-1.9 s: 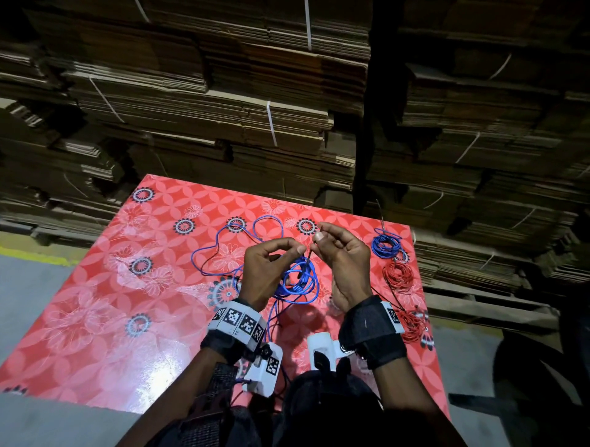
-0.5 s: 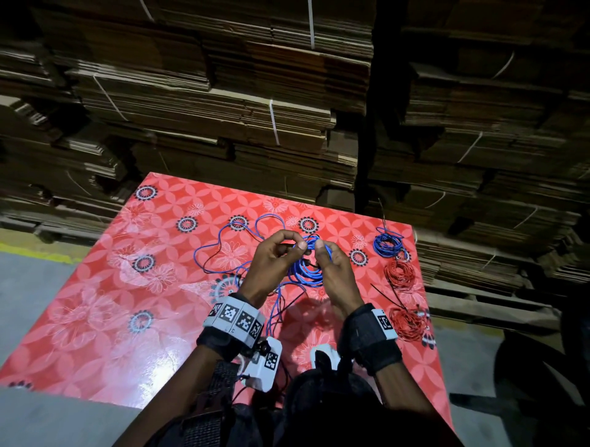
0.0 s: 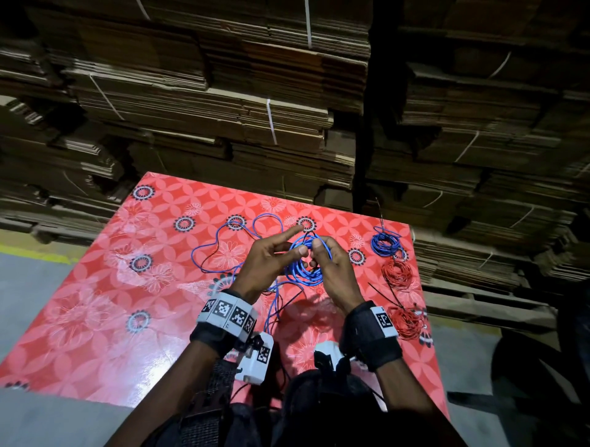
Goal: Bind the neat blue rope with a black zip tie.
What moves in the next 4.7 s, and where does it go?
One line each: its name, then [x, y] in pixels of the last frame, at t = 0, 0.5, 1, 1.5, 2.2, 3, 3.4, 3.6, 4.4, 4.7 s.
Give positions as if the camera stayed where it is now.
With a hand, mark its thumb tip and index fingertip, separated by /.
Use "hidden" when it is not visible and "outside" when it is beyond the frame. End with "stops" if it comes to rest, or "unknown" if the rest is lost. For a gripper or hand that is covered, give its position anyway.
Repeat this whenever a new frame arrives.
coiled blue rope: [308, 260] [297, 252] [295, 256] [300, 268] [301, 270] [298, 259] [291, 261] [290, 261] [298, 265] [301, 271]
black zip tie: hidden [301, 215] [302, 218] [314, 226] [318, 232] [304, 222] [284, 233] [318, 231] stops
left hand: [305, 249]/[303, 226] [289, 236]/[288, 226] [284, 239]/[285, 226] [290, 249]/[295, 237] [291, 251]/[296, 239] [287, 242]/[289, 228] [280, 243]/[279, 232] [280, 242]/[279, 233] [297, 239]/[297, 230] [299, 245]/[300, 221]
right hand: [316, 239]/[306, 243] [311, 247]/[311, 228] [311, 249]/[316, 228] [318, 239]/[314, 237] [326, 245]/[333, 236] [294, 254]/[308, 237] [304, 242]/[305, 236] [306, 239]/[316, 226] [307, 237]/[307, 238] [307, 239]/[308, 238]

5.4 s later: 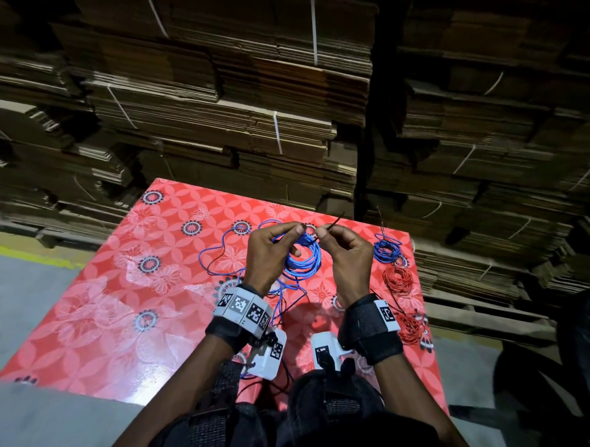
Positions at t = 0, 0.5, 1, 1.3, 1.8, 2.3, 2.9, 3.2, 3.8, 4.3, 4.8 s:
coiled blue rope: [302, 256] [299, 270] [299, 269] [298, 268] [296, 268] [294, 267] [294, 265] [296, 264] [300, 261] [300, 266] [299, 268]
black zip tie: [329, 227] [313, 226] [305, 237] [303, 236] [301, 236] [300, 234] [299, 232] [302, 224] [316, 230] [310, 236] [299, 231]
left hand: [299, 227]/[303, 225] [304, 230]/[306, 216] [297, 233]/[308, 225] [297, 231]/[306, 222] [293, 234]/[305, 222] [291, 232]/[301, 219] [292, 232]/[302, 219] [292, 230]/[300, 218] [299, 235]/[301, 229] [298, 233]/[298, 221] [292, 229]/[292, 217]
right hand: [319, 231]/[322, 227] [316, 231]/[313, 225] [309, 235]/[306, 235] [307, 235]/[304, 236] [307, 233]/[302, 231] [305, 231]/[300, 232] [304, 231]/[299, 231] [307, 230]/[305, 226] [337, 207]/[337, 208] [318, 224]/[319, 217] [305, 238]/[304, 230]

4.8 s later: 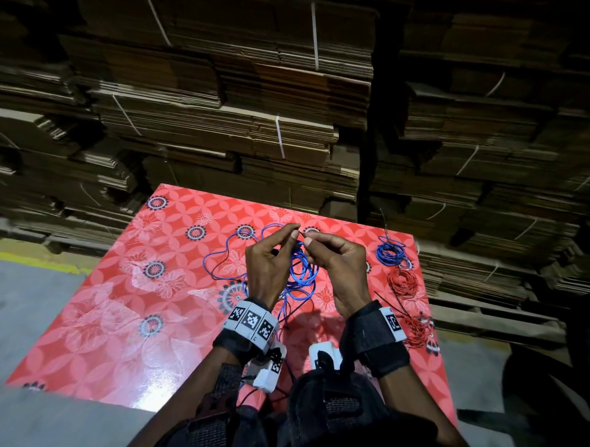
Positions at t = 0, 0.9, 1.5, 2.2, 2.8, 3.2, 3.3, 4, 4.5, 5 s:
black zip tie: [302, 235] [305, 234] [306, 235] [306, 235] [307, 235] [308, 235] [308, 235] [310, 234] [312, 236] [315, 238]
left hand: [295, 233]/[295, 222] [300, 237]/[297, 224] [302, 238]/[299, 225] [303, 237]/[301, 222] [302, 236]/[304, 223] [303, 236]/[305, 228] [303, 236]/[305, 228] [305, 236]/[307, 226] [306, 238]/[309, 231] [310, 243]/[313, 236]

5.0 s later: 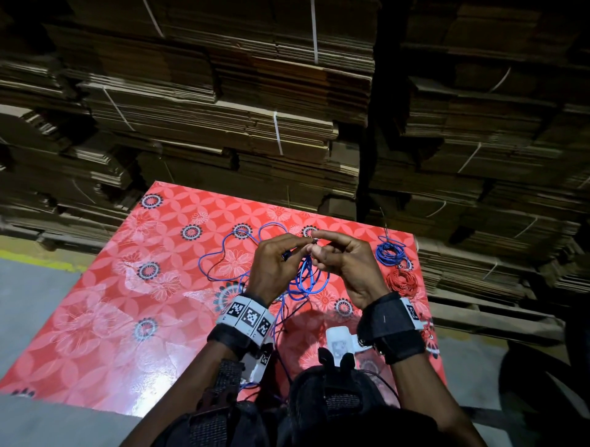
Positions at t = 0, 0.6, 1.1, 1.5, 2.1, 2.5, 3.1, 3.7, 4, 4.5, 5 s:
coiled blue rope: [308, 278] [310, 281] [319, 284] [326, 290] [325, 278] [326, 279] [325, 278] [327, 271] [320, 273] [324, 289] [322, 266]
black zip tie: [313, 242] [322, 254] [329, 241] [334, 252] [335, 243] [333, 242] [338, 246] [340, 233] [336, 235] [338, 235] [315, 227]
left hand: [308, 247]/[311, 239] [314, 255]/[319, 252] [316, 251]/[319, 246] [337, 270]/[327, 250] [328, 248]/[329, 239] [333, 250]/[326, 247] [332, 242]/[333, 240] [322, 262]/[322, 257] [315, 266]/[315, 260] [319, 275]/[324, 268] [320, 249]/[320, 241]
right hand: [312, 250]/[313, 234] [325, 249]/[324, 250] [337, 226]/[334, 229] [331, 229]/[330, 230] [339, 227]/[339, 225] [336, 232]/[336, 230] [337, 230]/[337, 228] [371, 202]/[370, 199] [362, 209]/[363, 206] [319, 247]/[314, 237] [323, 254]/[323, 238]

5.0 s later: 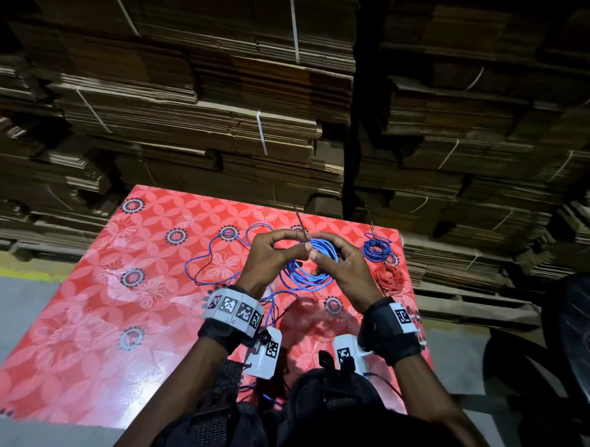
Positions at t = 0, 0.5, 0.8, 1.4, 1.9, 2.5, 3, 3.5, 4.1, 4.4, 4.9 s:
coiled blue rope: [311, 265] [309, 263] [307, 265] [307, 270] [306, 275] [308, 276] [314, 287] [329, 304] [377, 284] [372, 266] [355, 265]
black zip tie: [302, 227] [304, 225] [314, 224] [314, 225] [318, 224] [320, 227] [313, 254] [333, 275] [375, 261] [368, 249] [347, 241]
left hand: [308, 248]/[308, 241] [304, 240]/[306, 232] [310, 244]/[313, 234] [310, 246]/[313, 237] [310, 254]/[313, 248] [307, 256]/[311, 250] [310, 266]/[312, 260] [319, 291]/[322, 289] [368, 279]/[367, 273] [363, 262]/[362, 258] [343, 262]/[342, 269]
right hand: [311, 254]/[311, 238] [318, 241]/[319, 229] [318, 242]/[315, 234] [315, 236]/[313, 233] [317, 242]/[315, 241] [316, 245]/[312, 244] [325, 272]/[329, 259] [340, 296]/[348, 283] [388, 282]/[386, 271] [382, 266]/[380, 262] [363, 259]/[366, 264]

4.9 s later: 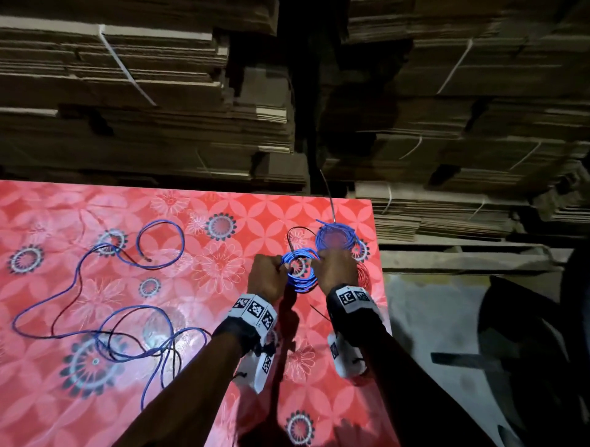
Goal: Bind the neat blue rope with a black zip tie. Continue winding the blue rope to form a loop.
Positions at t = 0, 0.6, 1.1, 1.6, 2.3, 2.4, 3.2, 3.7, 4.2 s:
loose blue rope: [124, 327] [124, 327] [124, 327] [124, 327] [148, 335] [147, 336] [128, 344] [128, 344] [126, 340]
left hand: [285, 267]/[284, 276] [277, 246]/[278, 266] [230, 307]/[232, 292] [73, 394]/[93, 370] outside outside [15, 410]/[30, 376] [17, 350]/[14, 347] [23, 322]/[29, 320]
right hand: [313, 259]/[319, 265] [321, 238]/[330, 254] [290, 291]/[295, 281] [179, 390]/[191, 368] outside outside [110, 328]/[127, 332] [155, 249]/[133, 235] [153, 234]/[148, 231]

